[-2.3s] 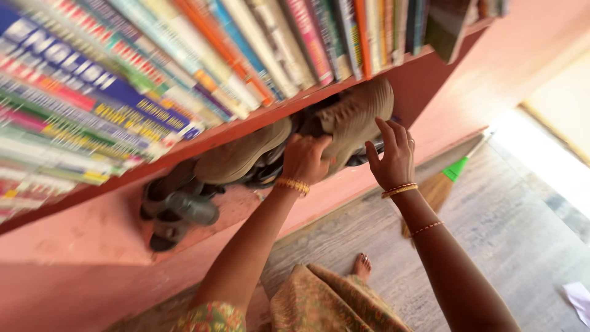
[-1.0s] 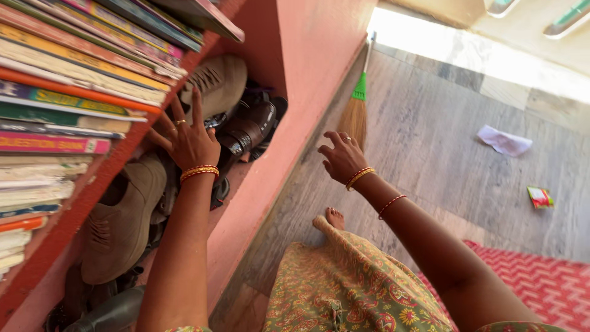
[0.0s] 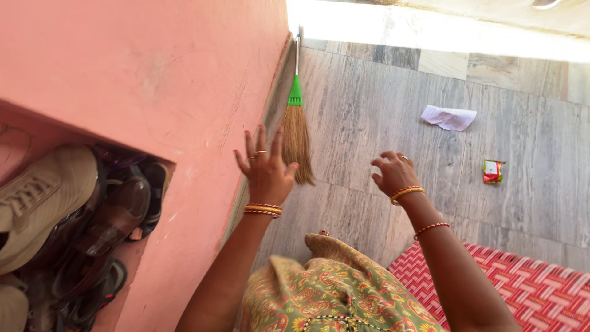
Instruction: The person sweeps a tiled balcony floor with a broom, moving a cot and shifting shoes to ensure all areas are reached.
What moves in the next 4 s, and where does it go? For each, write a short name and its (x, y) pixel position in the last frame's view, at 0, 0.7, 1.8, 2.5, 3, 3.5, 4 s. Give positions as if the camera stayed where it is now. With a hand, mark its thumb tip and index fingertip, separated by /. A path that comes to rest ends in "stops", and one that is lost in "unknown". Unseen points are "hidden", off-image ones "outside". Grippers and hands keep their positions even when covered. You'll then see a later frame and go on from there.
left hand: (297, 166)/(279, 127) (358, 85)/(348, 49) outside outside outside outside outside
right hand: (373, 176)/(373, 165) (399, 108)/(398, 98) outside outside unknown

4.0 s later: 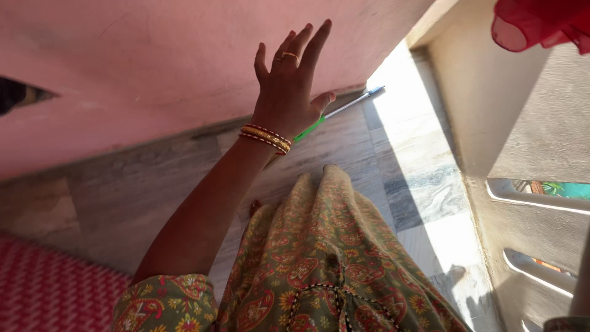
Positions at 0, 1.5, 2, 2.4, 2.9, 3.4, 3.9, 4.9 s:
grass broom with green collar: (313, 126) (306, 133) (306, 161) (258, 183) (167, 232) (79, 331) outside outside
left hand: (332, 98)/(322, 26) (307, 157)/(303, 143) (293, 184)/(290, 178) (263, 194)/(257, 188) (193, 220)/(207, 220) (144, 280)/(156, 264) outside/(10, 304) outside

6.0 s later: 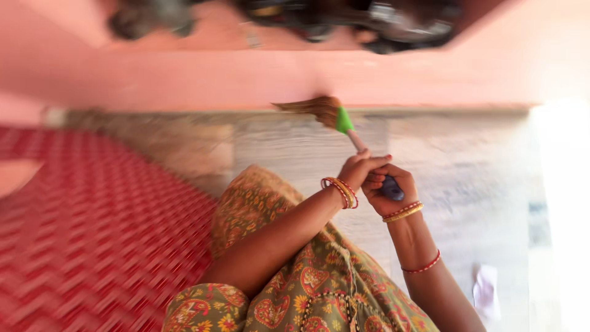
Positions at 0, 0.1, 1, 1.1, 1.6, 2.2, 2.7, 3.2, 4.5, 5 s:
grass broom with green collar: (345, 123) (425, 140) (156, 254) (60, 248) (107, 94) (138, 81) (291, 135) (280, 155) (328, 170) (272, 176)
left hand: (387, 156)/(376, 162) (469, 188)/(452, 193) (180, 238)/(192, 221) (132, 248)/(161, 241) (100, 138)/(126, 143) (156, 109)/(163, 113) (301, 162)/(310, 168) (264, 173)/(270, 159) (268, 142)/(283, 151) (285, 178)/(281, 184)
right hand: (379, 167)/(380, 167) (447, 196)/(449, 196) outside (170, 310)/(175, 311) (134, 130)/(135, 133) (162, 122)/(164, 124) (291, 167)/(290, 168) (257, 186)/(255, 187) (274, 193)/(275, 195) (284, 209)/(285, 212)

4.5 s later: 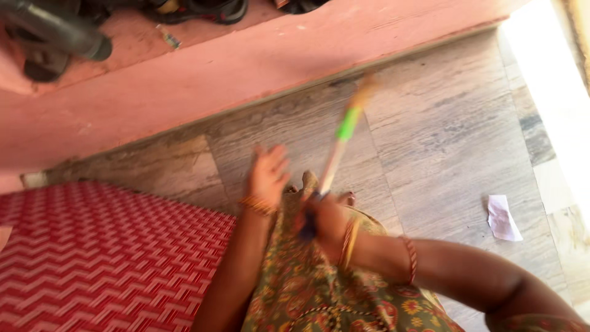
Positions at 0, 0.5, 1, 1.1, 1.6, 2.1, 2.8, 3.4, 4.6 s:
grass broom with green collar: (348, 127) (288, 184) (539, 145) (557, 140) (382, 164) (430, 92) (555, 43) outside (505, 122)
left hand: (256, 150)/(280, 148) (301, 176)/(301, 185) (495, 169)/(482, 175) (484, 173)/(479, 176) (395, 188)/(399, 189) (489, 138)/(475, 137) (552, 119)/(528, 120) outside (560, 141)/(536, 150)
right hand: (308, 200)/(311, 201) (326, 208)/(330, 210) (492, 193)/(495, 195) (496, 197)/(499, 198) (413, 205)/(410, 206) (451, 142)/(449, 142) (539, 132)/(536, 130) outside (538, 161)/(533, 161)

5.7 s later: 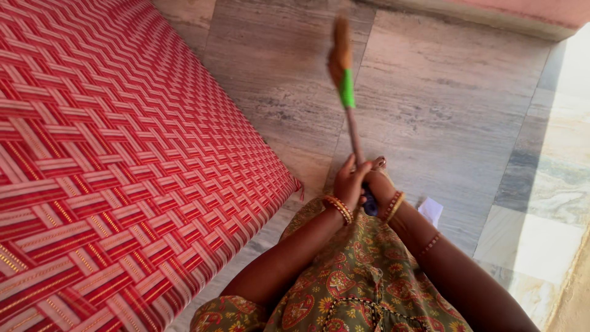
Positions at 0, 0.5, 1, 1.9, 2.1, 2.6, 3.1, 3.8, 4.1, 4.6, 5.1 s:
grass broom with green collar: (347, 92) (331, 154) (467, 254) (398, 271) (415, 299) (294, 280) (271, 246) (352, 174) (401, 115) outside outside
red woven folding cot: (115, 171) (115, 171) (115, 171) (115, 171) (115, 171) (115, 171) (124, 150) (196, 56) outside outside outside
left hand: (370, 163)/(360, 154) (372, 209)/(361, 207) (429, 309)/(419, 294) outside/(379, 324) outside/(368, 317) outside/(233, 321) outside (273, 180)/(236, 145) (354, 32)/outside outside outside
right hand: (360, 173)/(357, 180) (364, 214)/(361, 219) (415, 283)/(406, 281) (383, 308)/(379, 312) (372, 316)/(370, 323) (261, 302)/(260, 310) (238, 254)/(241, 250) (336, 154)/(338, 154) (382, 79)/(383, 83) outside outside

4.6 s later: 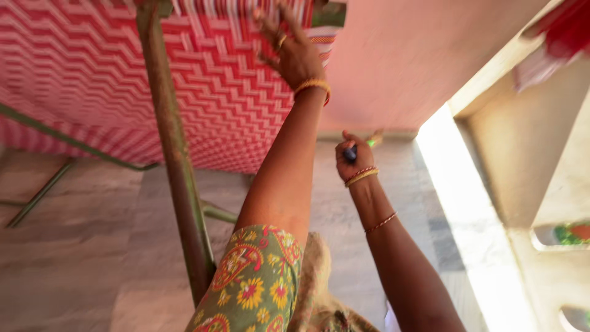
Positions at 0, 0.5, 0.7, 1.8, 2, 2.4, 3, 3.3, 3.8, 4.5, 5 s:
grass broom with green collar: (369, 144) (382, 89) (378, 101) (290, 170) (280, 182) (239, 241) (149, 269) (110, 248) (38, 215) (40, 56) (30, 69)
red woven folding cot: (175, 88) (166, 50) (159, 61) (160, 98) (146, 117) (146, 117) (146, 117) (146, 117) (146, 117) (78, 53) (105, 65)
left hand: (290, 43)/(281, 2) outside (314, 12)/outside (268, 121)/(239, 52) (259, 147)/(237, 92) (209, 260)/(206, 229) (103, 294)/(104, 263) (54, 274)/(61, 251) outside outside outside
right hand: (348, 132)/(349, 134) (352, 51)/(351, 50) (345, 59)/(345, 58) (310, 179)/(314, 184) (301, 196)/(300, 199) (248, 255)/(245, 254) (141, 271)/(144, 273) (104, 240)/(114, 232) (63, 165)/(55, 167) (16, 48)/(52, 47) (34, 23)/(64, 29)

